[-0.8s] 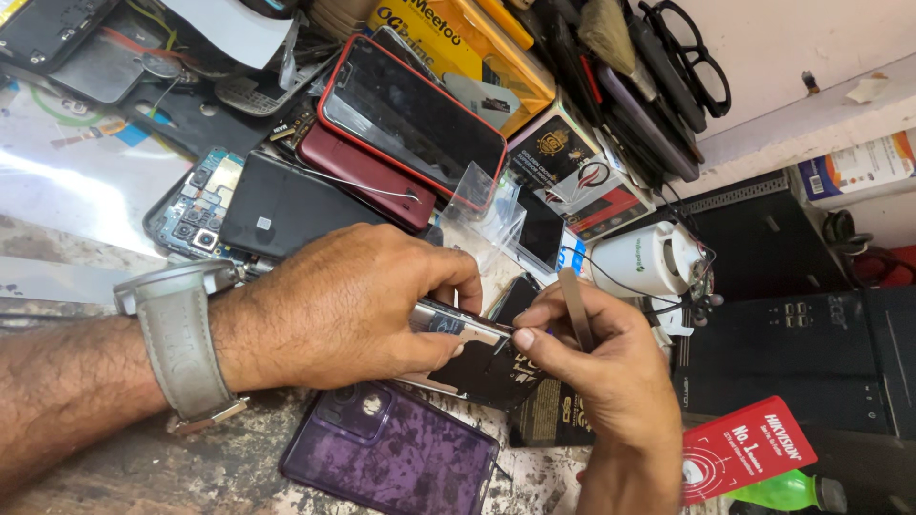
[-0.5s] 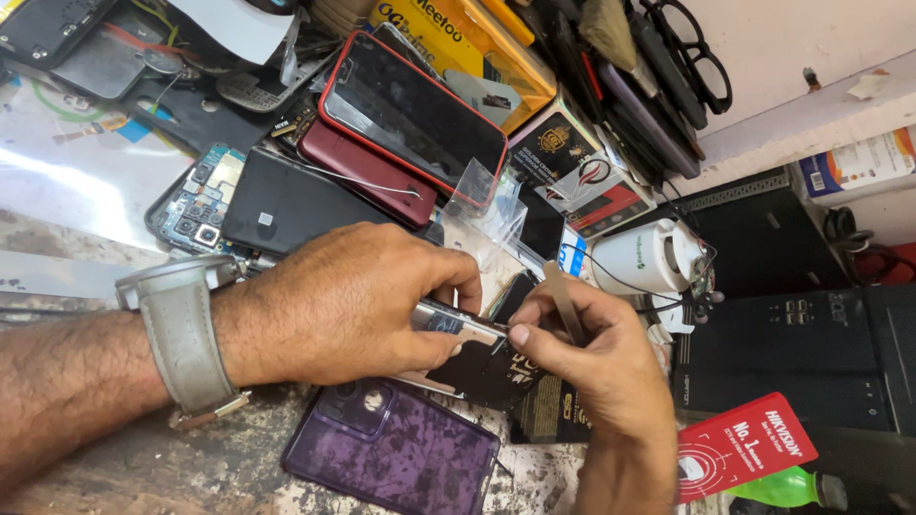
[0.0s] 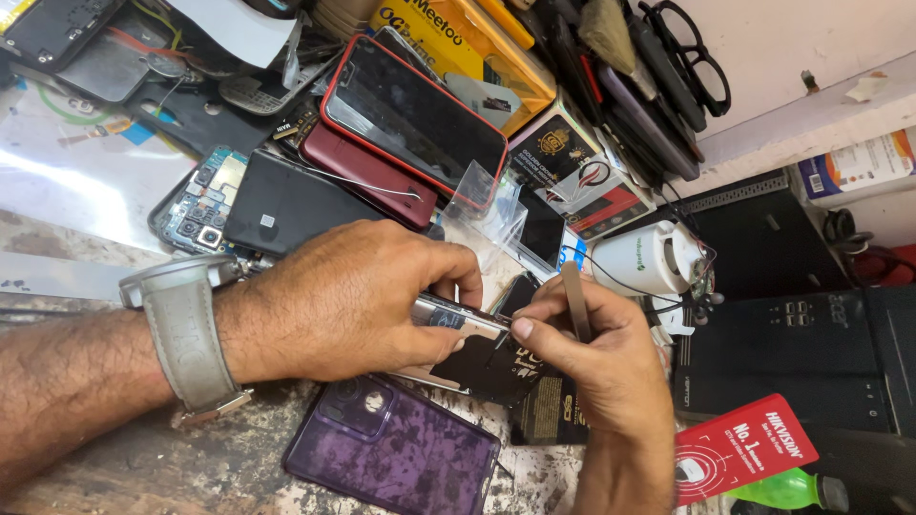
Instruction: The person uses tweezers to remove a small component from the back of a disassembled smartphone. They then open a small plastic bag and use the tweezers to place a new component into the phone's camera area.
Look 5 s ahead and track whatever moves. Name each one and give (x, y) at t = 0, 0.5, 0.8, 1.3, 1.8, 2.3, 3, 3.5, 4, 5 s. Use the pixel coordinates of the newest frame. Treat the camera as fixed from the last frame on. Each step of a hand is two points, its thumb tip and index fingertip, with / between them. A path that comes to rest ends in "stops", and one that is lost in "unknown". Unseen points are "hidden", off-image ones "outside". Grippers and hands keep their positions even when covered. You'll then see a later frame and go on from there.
metal tweezers: (577, 303) (578, 308) (583, 312) (573, 320) (596, 342) (594, 347) (583, 336) (571, 324) (592, 305) (637, 301)
left hand: (454, 352)/(462, 302) (457, 352)/(460, 305) (457, 354)/(463, 311) (458, 356)/(458, 314) (464, 371)/(479, 324) (463, 370)/(472, 326) (463, 364)/(498, 323) (459, 360)/(507, 333) (471, 355)/(512, 309) (463, 344)/(508, 279)
right hand: (523, 328)/(530, 313) (524, 336)/(534, 329) (527, 337)/(534, 330) (522, 344)/(531, 337) (546, 358)/(553, 344) (542, 363)/(549, 348) (537, 352)/(543, 340) (540, 335)/(530, 324) (557, 318)/(561, 305) (592, 294)/(620, 273)

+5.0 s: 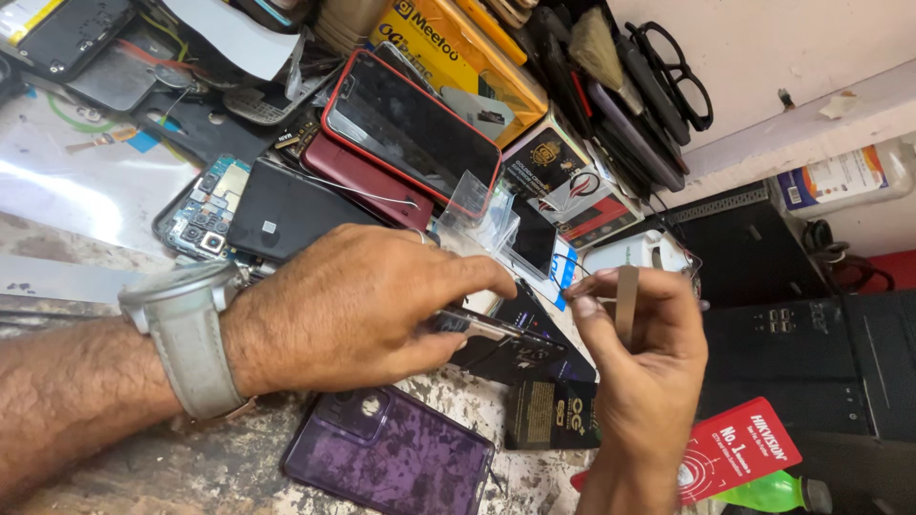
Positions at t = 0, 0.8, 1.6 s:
metal tweezers: (625, 306) (551, 347) (551, 339)
left hand: (458, 348)/(501, 285) (449, 358)/(470, 294) (453, 360)/(476, 304)
right hand: (583, 299)/(609, 280) (544, 353)/(531, 325) (536, 348)/(522, 323)

